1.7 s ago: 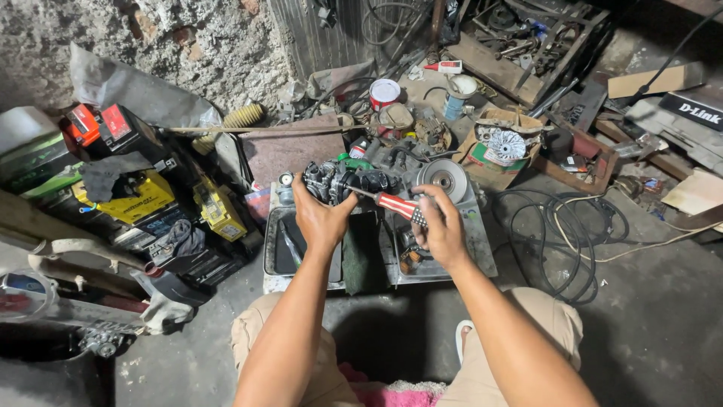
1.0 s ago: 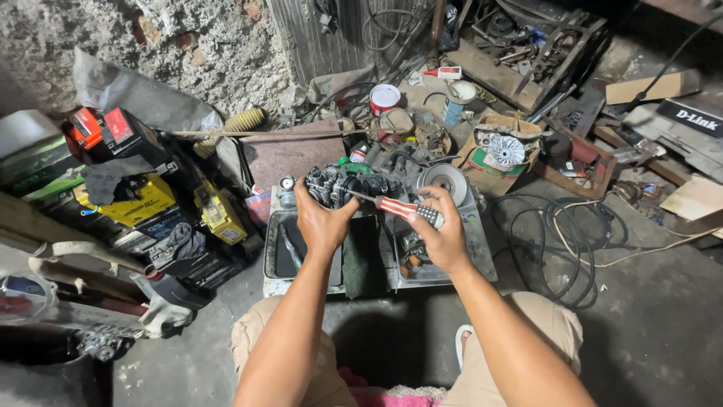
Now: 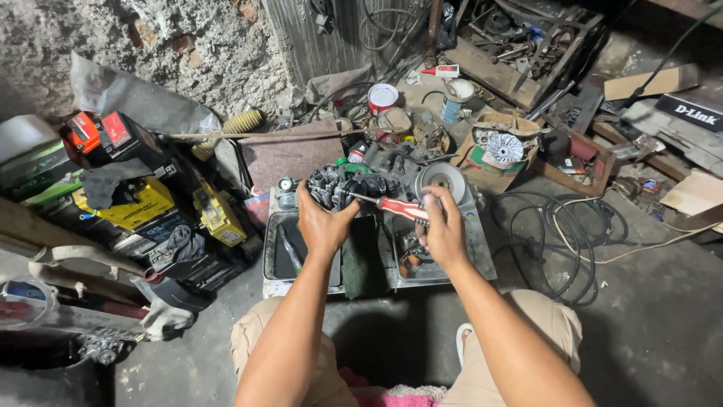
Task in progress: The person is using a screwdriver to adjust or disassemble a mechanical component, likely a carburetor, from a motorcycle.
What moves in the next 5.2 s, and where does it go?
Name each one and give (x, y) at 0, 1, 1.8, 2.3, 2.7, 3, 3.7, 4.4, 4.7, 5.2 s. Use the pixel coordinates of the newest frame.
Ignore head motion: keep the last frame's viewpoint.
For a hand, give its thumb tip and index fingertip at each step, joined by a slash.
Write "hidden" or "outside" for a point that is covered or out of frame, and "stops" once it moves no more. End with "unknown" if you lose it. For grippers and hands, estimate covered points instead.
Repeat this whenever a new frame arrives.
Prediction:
right hand: (427, 197)/(419, 192) (421, 199)/(415, 194) (430, 198)/(419, 194) (414, 209)/(424, 188) (416, 204)/(418, 189) (425, 199)/(412, 199) (418, 202)/(412, 193) (409, 210)/(419, 186) (418, 202)/(423, 180) (408, 211)/(419, 183)

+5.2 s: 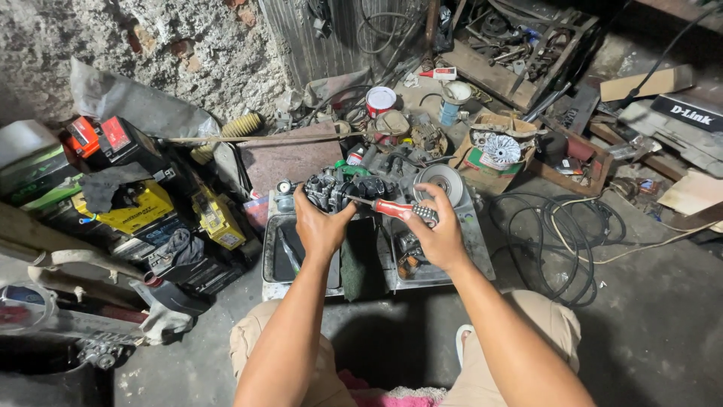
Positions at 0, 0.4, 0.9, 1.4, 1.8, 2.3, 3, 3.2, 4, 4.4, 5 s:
right hand: (405, 212)/(417, 184) (412, 207)/(415, 186) (416, 204)/(415, 191) (414, 205)/(408, 197) (421, 204)/(408, 201) (419, 205)/(407, 201) (411, 212)/(423, 184) (415, 204)/(416, 191) (413, 208)/(415, 189) (420, 200)/(410, 195) (418, 205)/(407, 200)

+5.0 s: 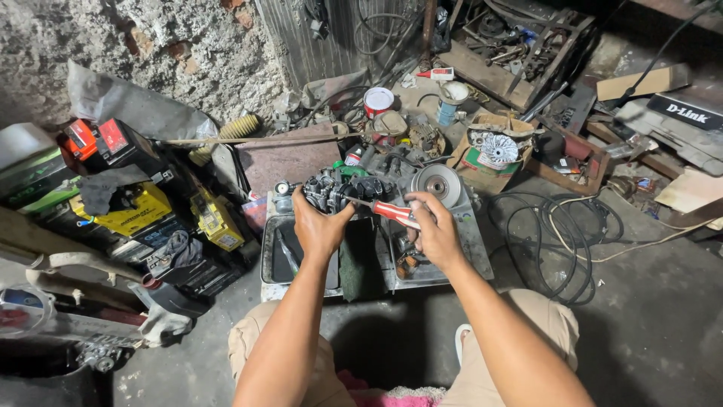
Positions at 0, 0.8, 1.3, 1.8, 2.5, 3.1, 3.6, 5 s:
right hand: (415, 205)/(405, 200) (404, 214)/(415, 190) (403, 218)/(413, 190) (400, 216)/(406, 190) (395, 219)/(404, 193) (400, 217)/(410, 194) (405, 215)/(414, 192) (414, 202)/(411, 196)

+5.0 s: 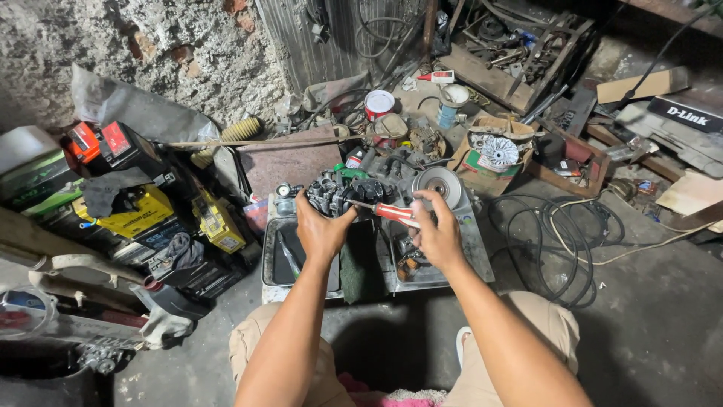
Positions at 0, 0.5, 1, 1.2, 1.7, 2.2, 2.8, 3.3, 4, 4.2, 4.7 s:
flag-patterned screwdriver: (391, 211) (392, 212) (392, 210) (393, 211) (392, 211) (394, 208) (398, 207) (437, 206) (427, 228) stops
metal carburetor with black cap: (329, 196) (330, 196) (329, 195) (330, 195) (330, 197) (329, 194) (329, 194) (337, 194) (389, 223) (390, 225) (396, 231)
left hand: (354, 210)/(304, 191) (354, 210)/(303, 192) (355, 208)/(305, 191) (354, 208)/(304, 191) (354, 209)/(305, 191) (356, 207)/(306, 190) (354, 205)/(305, 190) (355, 201)/(320, 195) (371, 213)/(394, 214) (370, 214)/(398, 214) (383, 222)/(387, 227)
right hand: (415, 204)/(411, 198) (422, 202)/(412, 197) (407, 208)/(412, 195) (412, 206)/(411, 195) (407, 208)/(411, 198) (416, 202)/(420, 194) (418, 203)/(422, 195) (451, 196)/(461, 186) (423, 217)/(438, 205) (422, 217)/(436, 208) (425, 215)/(439, 212)

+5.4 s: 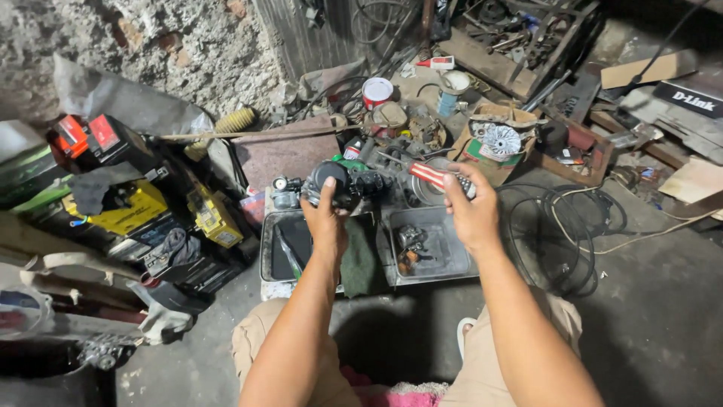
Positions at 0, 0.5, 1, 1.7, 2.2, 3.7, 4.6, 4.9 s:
flag-patterned screwdriver: (425, 173) (398, 188) (397, 189) (397, 207) (404, 215) (412, 200) stops
left hand: (333, 175)/(317, 182) (327, 182)/(299, 188) (332, 178)/(295, 184) (345, 188)/(285, 157) (351, 198)/(297, 161) (357, 193)/(299, 173) stops
right hand: (447, 177)/(449, 168) (415, 193)/(417, 182) (415, 194)/(415, 184) (408, 209)/(401, 202) (415, 215)/(402, 205) (438, 192)/(433, 186) (422, 198)/(418, 197) (419, 204)/(416, 193)

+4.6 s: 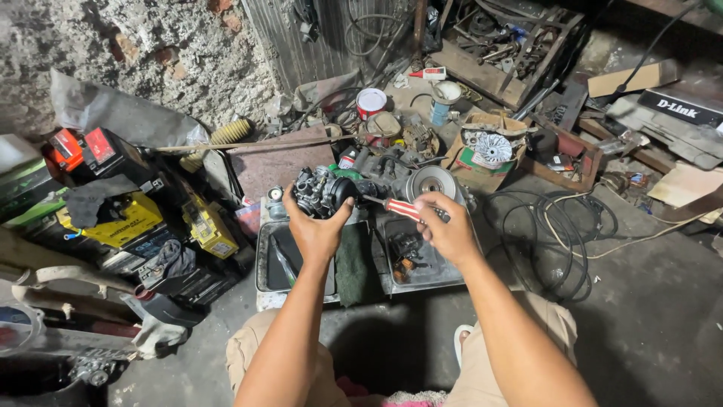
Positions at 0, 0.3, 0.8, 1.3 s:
right hand: (417, 206)/(413, 205) (413, 212)/(411, 201) (422, 204)/(429, 194) (420, 206)/(420, 199)

